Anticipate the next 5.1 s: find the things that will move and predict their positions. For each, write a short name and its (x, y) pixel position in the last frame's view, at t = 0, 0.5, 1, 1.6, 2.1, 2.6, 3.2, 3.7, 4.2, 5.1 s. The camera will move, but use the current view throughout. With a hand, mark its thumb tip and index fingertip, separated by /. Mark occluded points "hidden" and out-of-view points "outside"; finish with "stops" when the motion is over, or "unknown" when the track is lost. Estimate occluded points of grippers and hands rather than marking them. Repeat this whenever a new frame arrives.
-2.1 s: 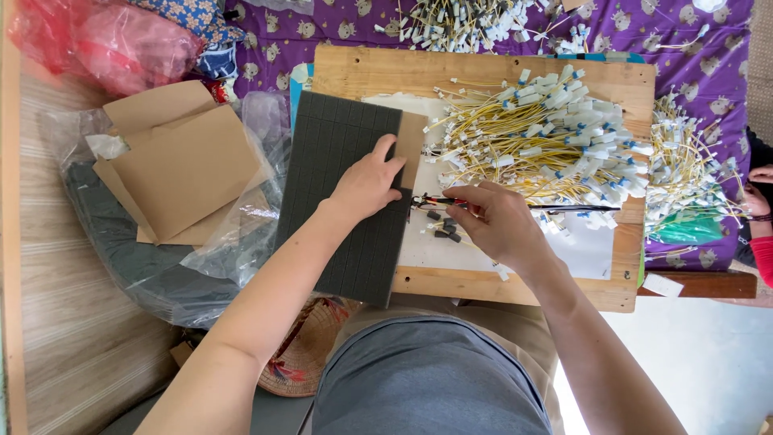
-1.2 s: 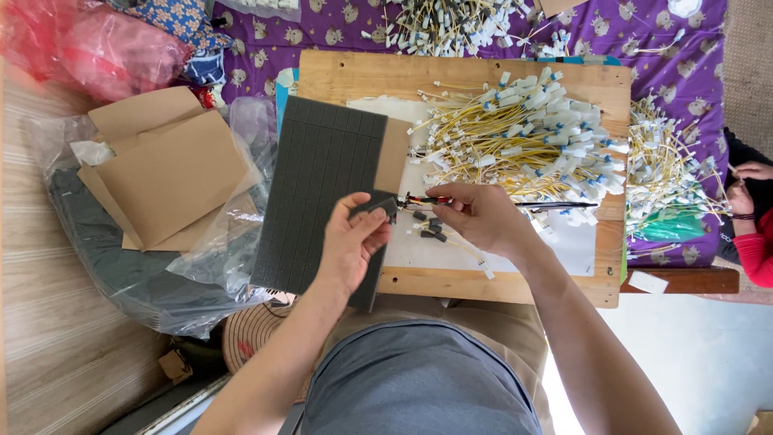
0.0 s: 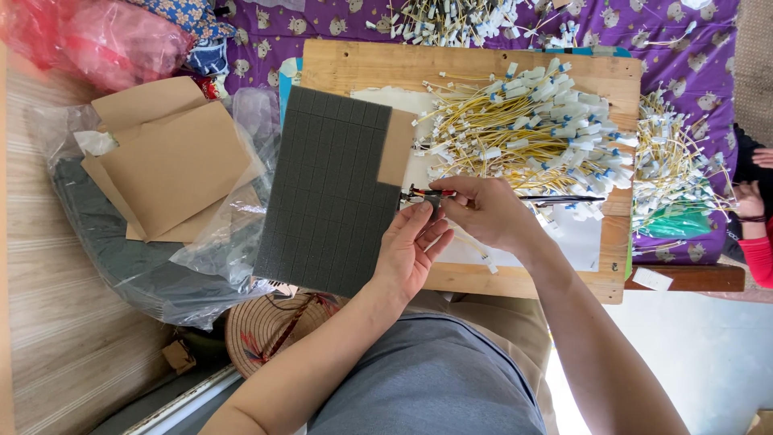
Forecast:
yellow wire with white connectors: (457, 197) (465, 199) (469, 229) (465, 246) (458, 255) (493, 254) (475, 232) (469, 223) (469, 223) hidden
small gray foam strip: (432, 203) (435, 195) (444, 212) (433, 235) (438, 248) (469, 252) (457, 229) (456, 221) (456, 221) hidden
yellow wire with white connectors: hidden hidden hidden hidden hidden hidden hidden hidden (523, 151) (439, 179)
small gray foam strip: hidden hidden hidden hidden hidden hidden hidden hidden (396, 195) (404, 161)
left hand: (428, 207)/(426, 208) (422, 199)/(452, 218) (436, 238)/(450, 213) (424, 211)/(443, 229) (436, 243)/(441, 225) (464, 273)/(462, 204) (455, 233)/(456, 225) (422, 218)/(424, 214) (389, 215)/(394, 199) (423, 189)/(396, 168)
right hand: (447, 205)/(432, 189) (448, 193)/(448, 192) (461, 231)/(460, 236) (449, 251)/(448, 239) (459, 258)/(452, 251) (484, 251)/(484, 251) (530, 179)/(515, 168) (485, 163)/(498, 167) (506, 168)/(504, 165) (432, 193)/(408, 168)

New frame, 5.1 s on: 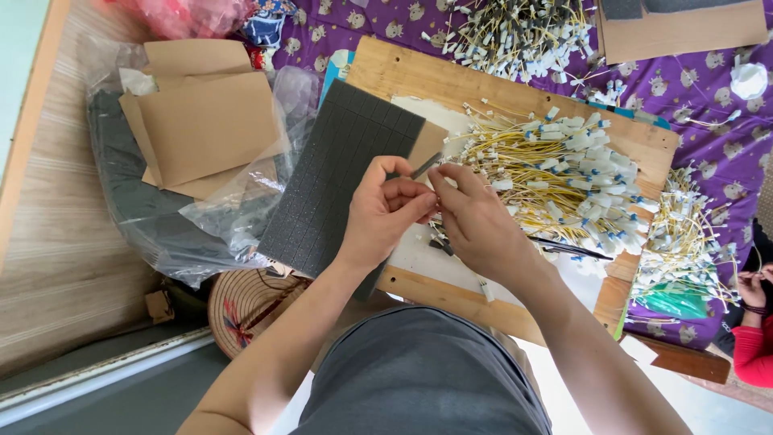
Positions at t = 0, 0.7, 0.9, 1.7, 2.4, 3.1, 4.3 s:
yellow wire with white connectors: (453, 193) (470, 215) (471, 217) (477, 223) (487, 230) (491, 234) (474, 249)
small gray foam strip: (424, 168) (431, 232) (447, 224) (449, 222) (456, 231) (463, 224) (458, 242)
left hand: (435, 199)/(415, 173) (428, 236)/(418, 217) (439, 230)/(437, 225) (443, 220)/(439, 237) (442, 225)/(457, 218) (441, 215)/(451, 181) (441, 246)/(448, 238)
right hand: (443, 204)/(426, 175) (463, 220)/(456, 198) (463, 221)/(453, 206) (464, 220)/(465, 212) (475, 229)/(475, 229) (480, 233)/(480, 235) (514, 225)/(505, 221)

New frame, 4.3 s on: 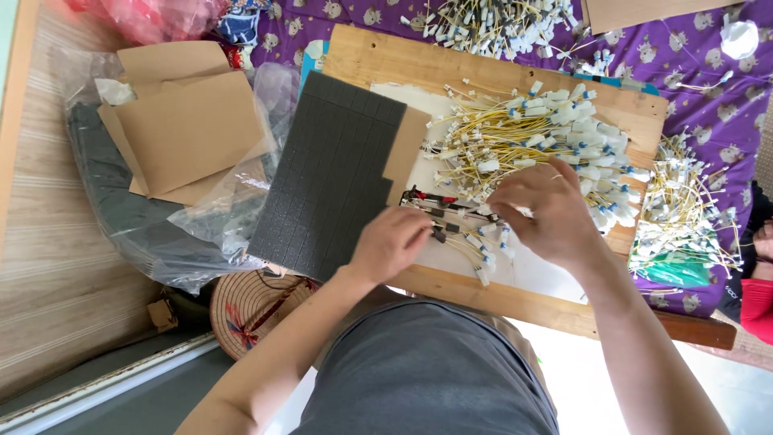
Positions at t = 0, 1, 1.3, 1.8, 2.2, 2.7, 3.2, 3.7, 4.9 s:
yellow wire with white connectors: hidden (455, 200) (454, 200) (458, 202) (460, 203) (464, 202) (472, 211) (479, 217) (464, 235)
small gray foam strip: hidden (407, 214) (428, 211) (435, 207) (437, 205) (434, 199) (442, 218) (447, 209) (449, 226)
left hand: (428, 233)/(434, 224) (403, 220)/(394, 214) (419, 219)/(419, 211) (429, 208)/(426, 209) (433, 195)/(426, 202) (417, 200)/(447, 217) (439, 221)/(445, 200) (426, 197)/(441, 172) (444, 241)/(447, 224)
right hand: (497, 205)/(488, 202) (445, 205)/(439, 191) (449, 204)/(437, 191) (449, 205)/(437, 192) (450, 209)/(438, 191) (450, 201)/(448, 198) (463, 215)/(460, 215) (460, 218)/(461, 217) (519, 183)/(521, 172)

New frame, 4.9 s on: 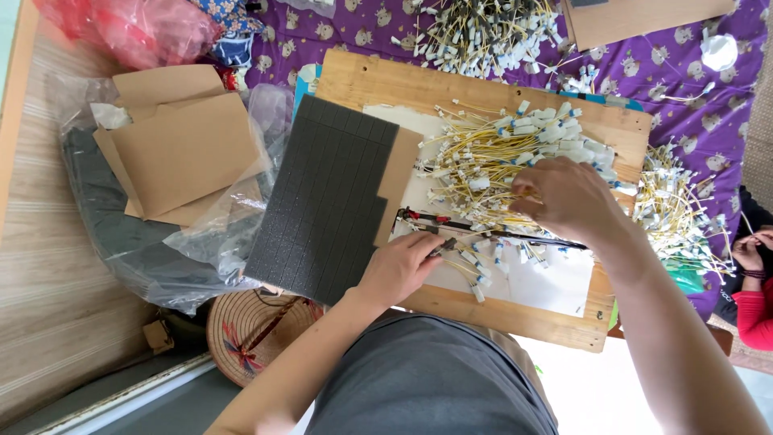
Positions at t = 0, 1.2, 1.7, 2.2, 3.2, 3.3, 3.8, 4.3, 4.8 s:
yellow wire with white connectors: hidden hidden hidden (453, 170) (451, 223) (451, 224) (451, 225) (460, 223) (463, 242)
small gray foam strip: hidden hidden (375, 215) (380, 209) (409, 233) (425, 232) (429, 230) (430, 219) (430, 234)
left hand: (440, 260)/(443, 242) (399, 251)/(403, 241) (364, 239)/(368, 224) (371, 225)/(384, 200) (403, 240)/(401, 232) (419, 241)/(416, 233) (425, 226)/(422, 229) (400, 211)/(442, 228) (439, 249)/(437, 212)
right hand: (512, 202)/(514, 191) (501, 185)/(503, 181) (426, 206)/(422, 198) (448, 170)/(447, 169) (441, 228)/(434, 215) (443, 226)/(433, 214) (444, 229)/(431, 217) (447, 226)/(449, 225) (449, 245)/(449, 242)

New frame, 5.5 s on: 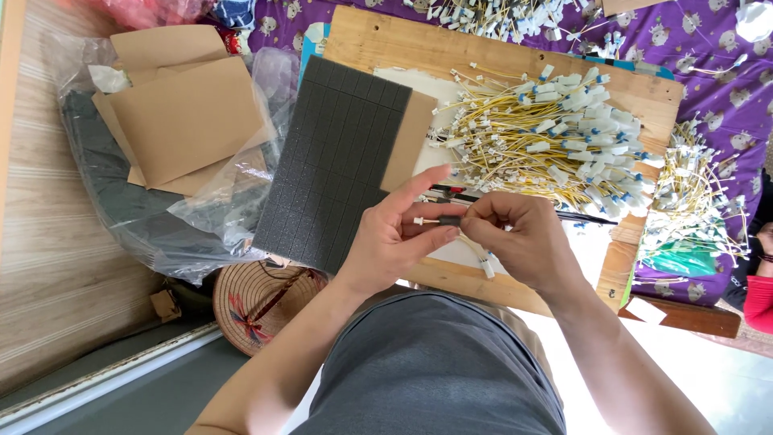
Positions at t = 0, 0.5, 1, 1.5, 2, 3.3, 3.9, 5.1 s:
yellow wire with white connectors: hidden hidden (447, 161) (459, 190) (464, 191) (484, 211) (488, 218) hidden
small gray foam strip: hidden hidden (386, 202) (378, 211) (438, 208) (448, 215) (453, 205) (458, 220)
left hand: (455, 238)/(448, 171) (447, 231)/(450, 210) (379, 217)/(391, 197) (382, 224)/(371, 204) (430, 218)/(427, 207) (429, 192)/(456, 199) (438, 199)/(449, 160) (381, 234)/(388, 204)
right hand: (468, 226)/(466, 229) (435, 178)/(433, 172) (430, 169)/(424, 173) (437, 192)/(436, 187) (457, 197)/(447, 181) (465, 213)/(470, 210) (471, 219)/(470, 219) (533, 182)/(537, 186)

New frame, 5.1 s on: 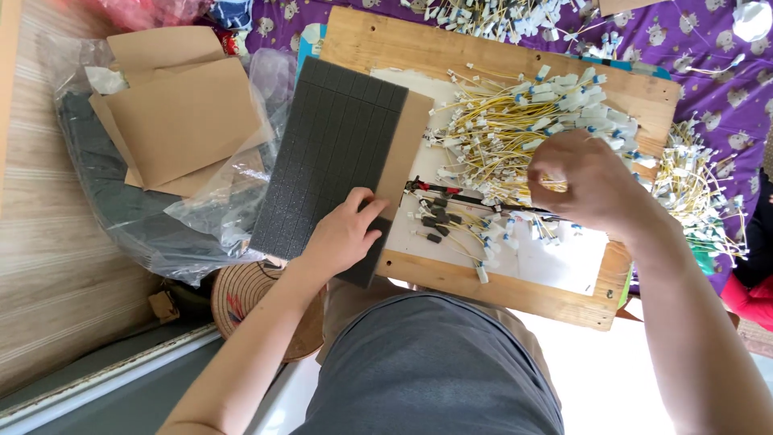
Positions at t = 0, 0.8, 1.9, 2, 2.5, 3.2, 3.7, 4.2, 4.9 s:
yellow wire with white connectors: (553, 181) (458, 193) (464, 194) (463, 193) (468, 197) (471, 220) (468, 216) (472, 213) (461, 225)
small gray foam strip: (378, 231) (380, 237) (440, 202) (439, 202) (443, 195) (439, 215) (441, 209) (448, 212) (442, 217)
left hand: (377, 234)/(383, 203) (390, 253)/(373, 237) (438, 198)/(434, 200) (437, 196)/(432, 199) (420, 214)/(438, 224) (411, 193)/(443, 203) (419, 190)/(439, 190) (446, 237)/(435, 159) (446, 241)/(450, 218)
right hand: (527, 181)/(531, 185) (445, 191)/(447, 190) (454, 198)/(448, 189) (454, 200)/(447, 190) (463, 195)/(458, 197) (460, 215)/(458, 218) (457, 216)/(451, 218) (464, 215)/(465, 217) (549, 176)/(545, 182)

